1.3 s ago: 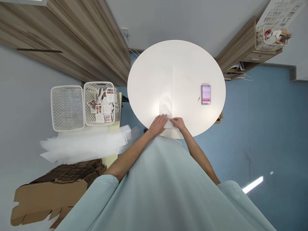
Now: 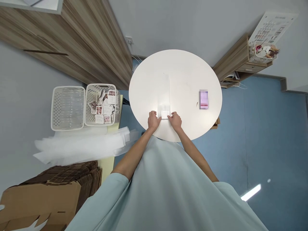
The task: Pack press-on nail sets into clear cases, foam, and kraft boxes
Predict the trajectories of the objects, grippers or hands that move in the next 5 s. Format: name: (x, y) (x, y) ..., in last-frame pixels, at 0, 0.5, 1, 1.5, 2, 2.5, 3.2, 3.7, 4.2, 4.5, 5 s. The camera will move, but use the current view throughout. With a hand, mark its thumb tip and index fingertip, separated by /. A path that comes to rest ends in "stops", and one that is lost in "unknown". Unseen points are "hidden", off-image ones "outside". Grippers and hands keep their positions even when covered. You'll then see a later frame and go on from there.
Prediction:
white foam sheet wrapping a nail case: (164, 110) (164, 111) (164, 115) (164, 114) (164, 117) (164, 116) (164, 112) (163, 119) (163, 114) (163, 113) (157, 117)
left hand: (160, 117)/(157, 112) (163, 122)/(165, 113) (162, 126)/(161, 121) (160, 117)/(159, 116) (163, 126)/(166, 119) (161, 122)/(161, 121) (161, 117)/(165, 111) (161, 130)/(164, 120) (160, 118)/(158, 121) (160, 116)/(158, 117) (154, 119)/(152, 114)
right hand: (169, 116)/(170, 114) (168, 121)/(164, 114) (166, 125)/(166, 122) (169, 117)/(169, 114) (166, 127)/(164, 119) (167, 122)/(166, 120) (166, 119)/(164, 111) (163, 130)/(163, 121) (166, 117)/(167, 119) (168, 115)/(169, 110) (159, 125)/(159, 119)

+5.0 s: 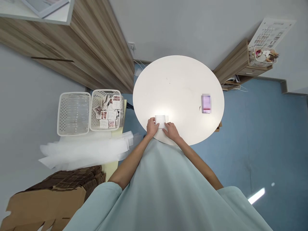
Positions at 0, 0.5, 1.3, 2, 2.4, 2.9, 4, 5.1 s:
white foam sheet wrapping a nail case: (160, 121) (154, 123) stops
kraft cardboard mailer box: (44, 208) (44, 208) (44, 208) (44, 208) (50, 210) (47, 215) (169, 120) (178, 115)
left hand: (158, 123)/(156, 119) (149, 126)/(148, 119) (107, 176)/(106, 167) (81, 207)/(83, 201) (73, 208)/(81, 201) outside/(52, 224) (170, 140)/(180, 135) (169, 131)/(173, 127)
right hand: (163, 129)/(163, 124) (159, 130)/(158, 126) (140, 151)/(138, 149) (89, 203)/(88, 199) (85, 209)/(81, 206) (95, 202)/(92, 200) (193, 131)/(193, 128) (186, 116)/(187, 110)

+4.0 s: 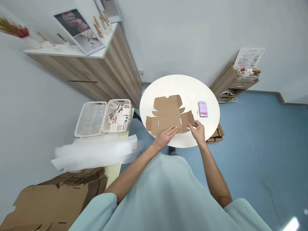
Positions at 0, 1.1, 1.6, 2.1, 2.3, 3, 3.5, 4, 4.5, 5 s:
kraft cardboard mailer box: (169, 117) (179, 119) stops
right hand: (189, 124)/(190, 123) (185, 119)/(186, 114) (183, 131)/(187, 118) (184, 133)/(186, 118) (184, 132)/(185, 117) (183, 133)/(185, 118) (182, 133)/(185, 118) (195, 128)/(195, 129) (195, 126)/(194, 126) (191, 130)/(193, 122)

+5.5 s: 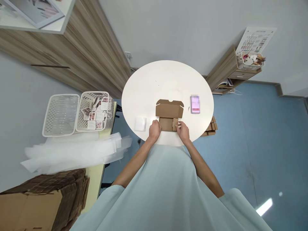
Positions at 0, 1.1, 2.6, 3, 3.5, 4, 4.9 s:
white foam sheet wrapping a nail case: (141, 124) (140, 124) (169, 123) (170, 123) (170, 123) hidden hidden
kraft cardboard mailer box: (169, 117) (170, 117) (169, 115) (170, 116) (170, 117) (170, 122) (169, 125)
left hand: (158, 126)/(159, 125) (143, 124)/(138, 120) (166, 126)/(166, 122) (161, 118)/(159, 113) (162, 111)/(158, 101) (162, 127)/(162, 118) (159, 133)/(160, 129)
right hand: (176, 125)/(177, 123) (178, 126)/(180, 128) (174, 128)/(172, 125) (180, 116)/(180, 115) (179, 109)/(183, 102) (179, 129)/(178, 120) (178, 136)/(175, 131)

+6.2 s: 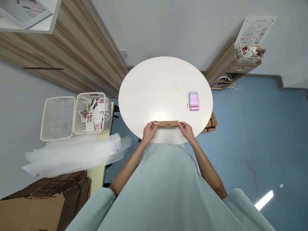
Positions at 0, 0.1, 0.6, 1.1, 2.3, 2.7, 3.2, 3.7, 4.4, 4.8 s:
kraft cardboard mailer box: (167, 124) (167, 124) (167, 123) (168, 124) (196, 133) (228, 126) (234, 121) (232, 115) (212, 114) (211, 113)
left hand: (158, 123)/(158, 122) (159, 123)/(157, 122) (159, 123)/(158, 121) (159, 125)/(157, 122) (191, 138)/(187, 134) (226, 130)/(220, 128) (231, 122)/(227, 121) (228, 119)/(225, 117) unknown
right hand: (178, 122)/(177, 124) (178, 122)/(177, 121) (178, 122)/(176, 120) (178, 124)/(177, 120) (209, 139)/(207, 138) (241, 131)/(236, 132) (246, 124)/(242, 126) (242, 117)/(239, 118) (218, 115)/(218, 116) (218, 116)/(218, 116)

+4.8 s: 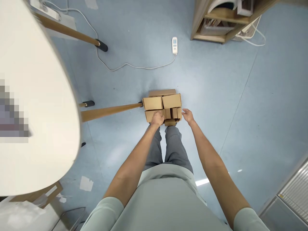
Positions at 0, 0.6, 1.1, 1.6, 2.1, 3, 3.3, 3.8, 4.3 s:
left hand: (163, 116)/(163, 114) (161, 156)/(163, 146) outside/(92, 215) outside outside outside outside outside unknown
right hand: (180, 112)/(181, 110) (192, 155)/(191, 148) outside/(148, 227) unknown

